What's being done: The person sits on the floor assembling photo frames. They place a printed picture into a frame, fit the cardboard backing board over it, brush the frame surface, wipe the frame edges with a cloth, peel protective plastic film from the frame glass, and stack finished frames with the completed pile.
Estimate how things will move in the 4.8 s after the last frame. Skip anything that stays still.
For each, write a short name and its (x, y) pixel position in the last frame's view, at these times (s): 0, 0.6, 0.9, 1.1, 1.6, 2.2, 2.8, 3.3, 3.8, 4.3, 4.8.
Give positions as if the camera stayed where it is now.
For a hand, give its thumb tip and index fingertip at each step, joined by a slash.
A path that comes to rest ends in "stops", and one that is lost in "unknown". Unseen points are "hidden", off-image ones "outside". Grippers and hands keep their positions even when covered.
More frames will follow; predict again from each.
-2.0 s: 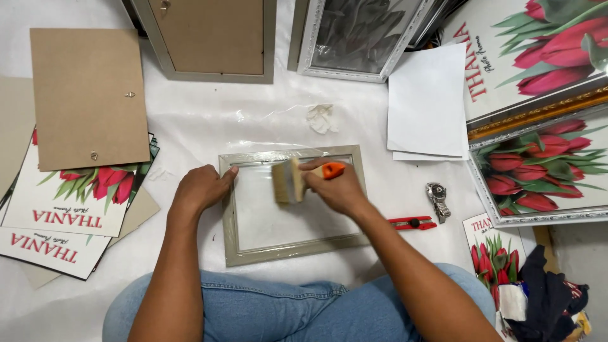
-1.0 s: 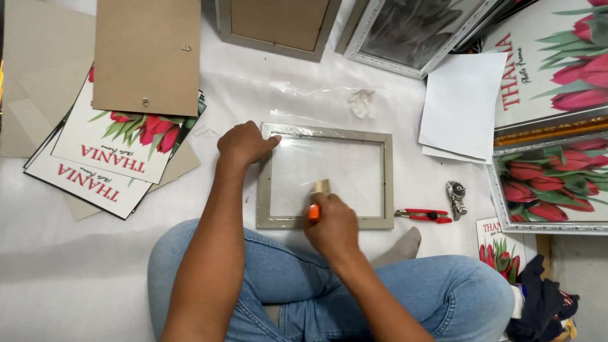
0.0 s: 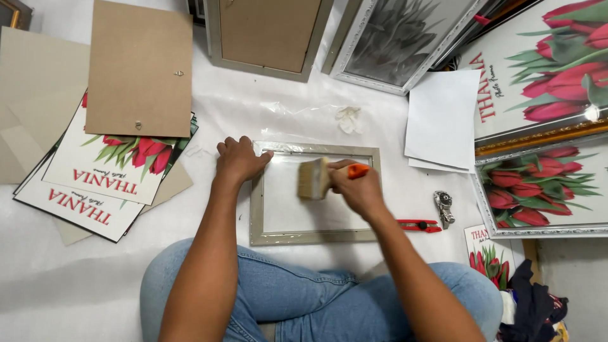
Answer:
paintbrush with orange-tipped handle: (326, 177) (310, 207) (388, 203) (338, 205) (389, 210) (340, 179) (412, 199) (405, 194) stops
small crumpled white cloth: (349, 119) (349, 119) (349, 119) (349, 119) (349, 119) (349, 119) (349, 119) (349, 119) (349, 119) (343, 113) (381, 98)
right hand: (335, 176)/(333, 167) (319, 205)/(315, 195) (391, 201)/(390, 195) (341, 205)/(338, 195) (394, 210)/(391, 203) (347, 175)/(347, 169) (401, 171)/(411, 165) (381, 145)/(388, 138) (357, 119)/(354, 103) (368, 106)/(364, 99) (395, 102)/(397, 102)

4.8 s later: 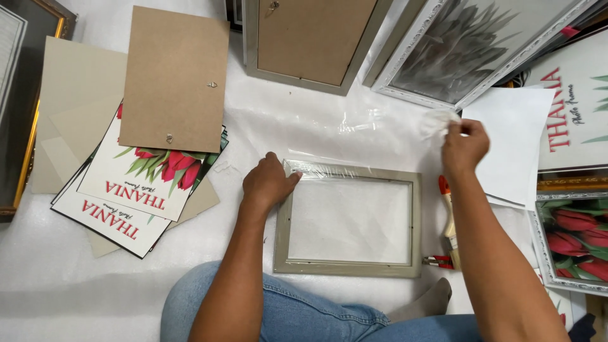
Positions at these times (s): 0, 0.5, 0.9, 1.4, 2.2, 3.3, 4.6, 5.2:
small crumpled white cloth: (438, 123) (402, 206) (381, 216) (372, 202) (379, 207) (375, 211) (320, 251) (402, 248)
left hand: (298, 174)/(274, 166) (371, 205)/(367, 185) (376, 210)/(374, 202) (372, 201)/(365, 200) (369, 205)/(361, 202) (369, 204)/(370, 196) (285, 196)/(277, 170) (286, 197)/(276, 170)
right hand: (453, 125)/(455, 125) (415, 213)/(416, 201) (398, 199)/(397, 202) (382, 218)/(382, 198) (395, 204)/(390, 190) (384, 209)/(379, 208) (328, 255)/(327, 254) (400, 254)/(403, 256)

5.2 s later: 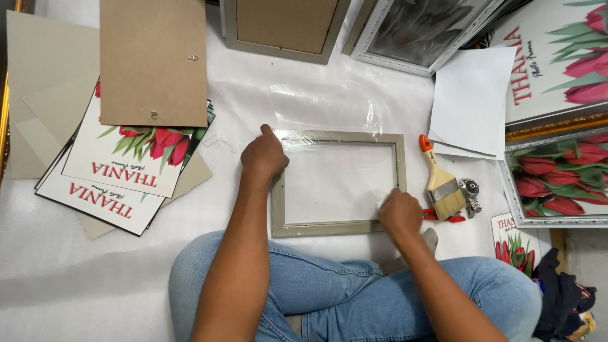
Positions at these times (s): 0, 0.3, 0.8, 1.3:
small crumpled white cloth: (388, 199) (286, 189) (329, 170) (369, 152)
right hand: (386, 204)/(388, 206) (292, 202)/(292, 202) (361, 171)/(360, 172) (370, 158)/(369, 156)

